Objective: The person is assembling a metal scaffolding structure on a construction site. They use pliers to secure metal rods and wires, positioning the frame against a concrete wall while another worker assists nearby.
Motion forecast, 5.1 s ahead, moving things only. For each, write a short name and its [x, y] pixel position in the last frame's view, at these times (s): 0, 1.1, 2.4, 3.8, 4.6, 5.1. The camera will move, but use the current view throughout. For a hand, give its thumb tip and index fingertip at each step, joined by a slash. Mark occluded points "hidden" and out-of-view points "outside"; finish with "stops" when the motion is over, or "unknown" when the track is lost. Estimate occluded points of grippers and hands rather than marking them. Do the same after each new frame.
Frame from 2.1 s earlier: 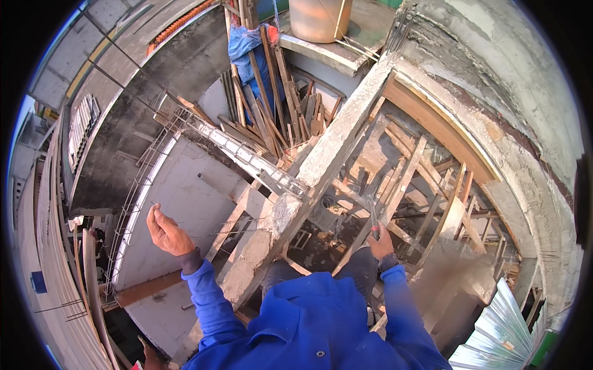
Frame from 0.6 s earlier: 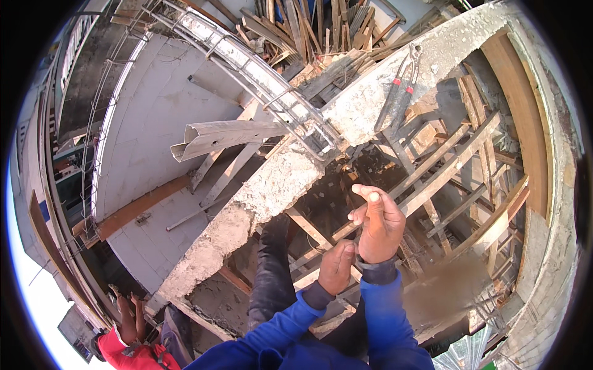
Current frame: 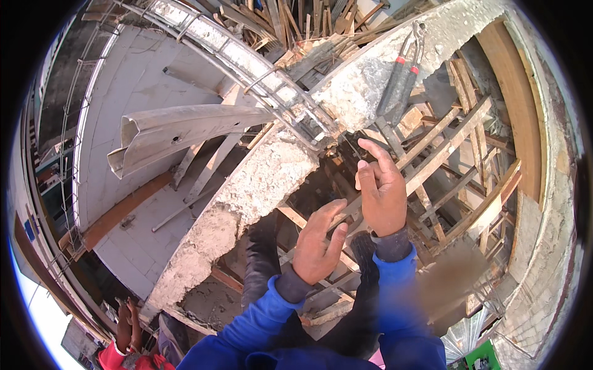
thin metal tie wire: [357, 190] [293, 137] [292, 132] [278, 165] [266, 163] [310, 161]
left hand: [344, 224]/[343, 206] [280, 138]/[281, 127] [281, 135]/[283, 130] [285, 141]/[292, 132] [282, 138]/[284, 131] [294, 129]/[296, 120]
right hand: [364, 164]/[360, 146] [311, 127]/[315, 130] [308, 138]/[310, 138] [278, 182]/[270, 156] [297, 120]/[304, 122] [297, 143]/[302, 142]

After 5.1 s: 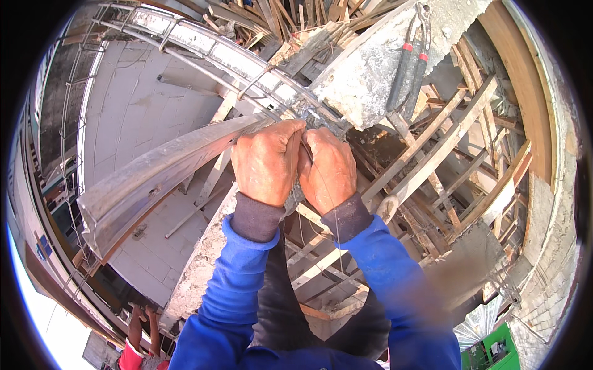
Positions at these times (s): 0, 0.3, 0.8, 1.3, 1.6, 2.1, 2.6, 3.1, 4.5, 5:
pliers with black and red handles: [414, 56] [414, 56] [414, 56] [414, 56] [414, 56] [424, 78] hidden hidden [346, 176] [346, 166]
thin metal tie wire: [317, 166] [325, 166] [327, 177] [374, 200] hidden hidden hidden hidden hidden hidden
left hand: [296, 134]/[298, 124] [307, 132]/[306, 113] [268, 184]/[263, 163] [313, 147]/[307, 134] [312, 148]/[308, 139] [313, 150]/[307, 136] [316, 140]/[293, 131] [310, 141]/[298, 135] [310, 142]/[296, 128] [307, 140]/[293, 129]
right hand: [302, 147]/[307, 145] [311, 143]/[310, 135] [306, 136]/[306, 132] [317, 127]/[315, 131] [409, 101]/[402, 82] [421, 81]/[415, 74] [380, 152]/[360, 136] [399, 150]/[388, 140] [358, 180]/[368, 179] [369, 167]/[373, 180]

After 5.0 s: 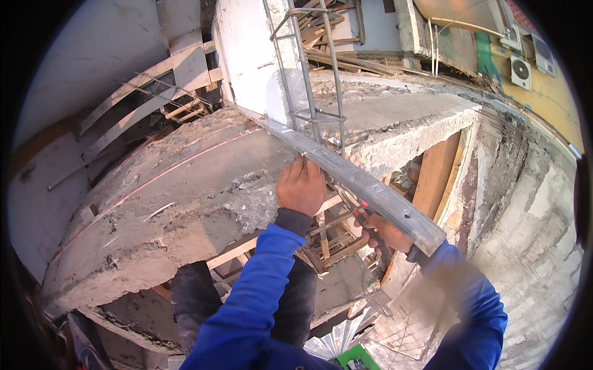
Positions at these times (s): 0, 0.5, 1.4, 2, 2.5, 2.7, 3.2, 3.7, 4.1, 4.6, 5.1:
pliers with black and red handles: [359, 209] [360, 211] [365, 198] [358, 204] [365, 199] [367, 197] [393, 186] [362, 206] [363, 202] [363, 206] [380, 168]
right hand: [371, 214]/[359, 219] [374, 218]/[374, 187] [387, 209]/[383, 179] [372, 213]/[367, 227] [399, 207]/[395, 181] [386, 212]/[380, 212] [394, 205]/[387, 176] [389, 211]/[369, 226] [382, 214]/[384, 193] [377, 225]/[380, 224] [399, 194]/[401, 169]

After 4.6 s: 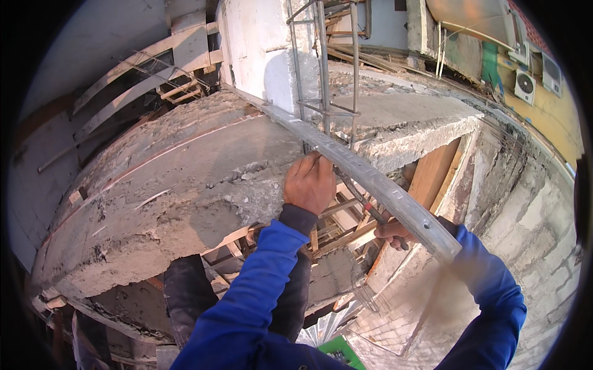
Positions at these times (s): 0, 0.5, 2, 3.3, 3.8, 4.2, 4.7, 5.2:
pliers with black and red handles: [368, 205] [389, 168] [352, 274] [396, 339] [412, 346] [412, 352] [381, 364] outside
thin metal tie wire: hidden hidden hidden [364, 365] [392, 359] [390, 363] hidden hidden
left hand: [328, 168]/[327, 155] [327, 168]/[325, 158] [337, 217]/[333, 192] outside [386, 368]/[390, 360] outside/[386, 362] outside outside
right hand: [381, 225]/[382, 224] [405, 196]/[409, 172] [335, 302]/[340, 283] [377, 360]/[378, 350] [387, 362]/[396, 350] [389, 365]/[401, 352] [398, 369]/[407, 348] outside/[402, 368]

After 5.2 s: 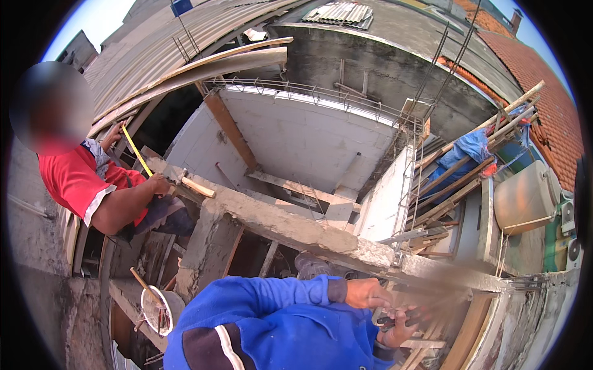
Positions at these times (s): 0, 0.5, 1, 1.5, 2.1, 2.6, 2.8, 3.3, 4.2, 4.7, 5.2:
pliers with black and red handles: [389, 314] [395, 317] [402, 312] [403, 309] [424, 299] [412, 327] [417, 330] [433, 343] [418, 337] [415, 340] [397, 343]
thin metal tie wire: hidden hidden hidden hidden [406, 192] [386, 312] [385, 313] [388, 318] [380, 310] [379, 308] [374, 305]
left hand: [386, 306]/[387, 308] [395, 303]/[396, 307] [388, 284]/[387, 282] [386, 289]/[385, 291] [385, 202]/[394, 200] [373, 307]/[377, 312] [370, 308]/[373, 312] [367, 309]/[367, 307] [363, 296]/[349, 288] [362, 291]/[350, 282] [360, 282]/[350, 274]
right hand: [402, 311]/[413, 306] [414, 308]/[419, 300] [422, 301]/[429, 294] [416, 302]/[432, 294] [407, 298]/[413, 290] [401, 323]/[412, 317] [406, 324]/[416, 321] [424, 330]/[432, 334] [406, 327]/[411, 330] [405, 327]/[410, 329] [394, 334]/[396, 337]

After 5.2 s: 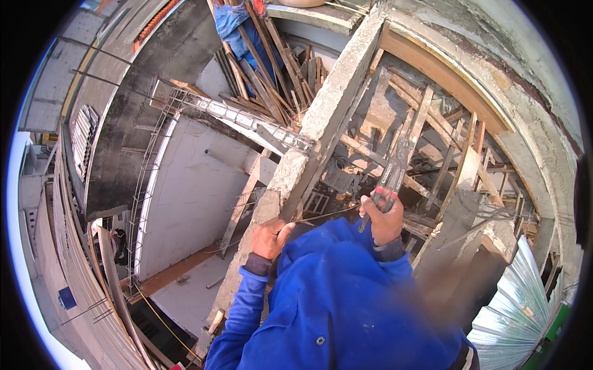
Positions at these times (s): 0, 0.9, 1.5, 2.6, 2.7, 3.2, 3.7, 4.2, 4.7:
pliers with black and red handles: [387, 190] [357, 132] [336, 96] hidden hidden [336, 96] stops
thin metal tie wire: [322, 216] [316, 234] [338, 229] [349, 187] [334, 170] [314, 162] [308, 154] [312, 152] [307, 148]
left hand: [292, 225]/[283, 232] [309, 239]/[304, 247] [335, 233]/[332, 242] [351, 212]/[347, 209] [344, 207]/[335, 199] [332, 188]/[329, 184] [316, 175]/[316, 173] [314, 171]/[312, 166] [314, 172]/[313, 168]
right hand: [368, 199]/[376, 193] [358, 152]/[363, 132] [338, 108]/[341, 97] [343, 169]/[343, 163] [328, 168]/[328, 158] [308, 162]/[309, 153] [307, 158]/[308, 151] [311, 155]/[312, 144] [307, 151]/[311, 142]

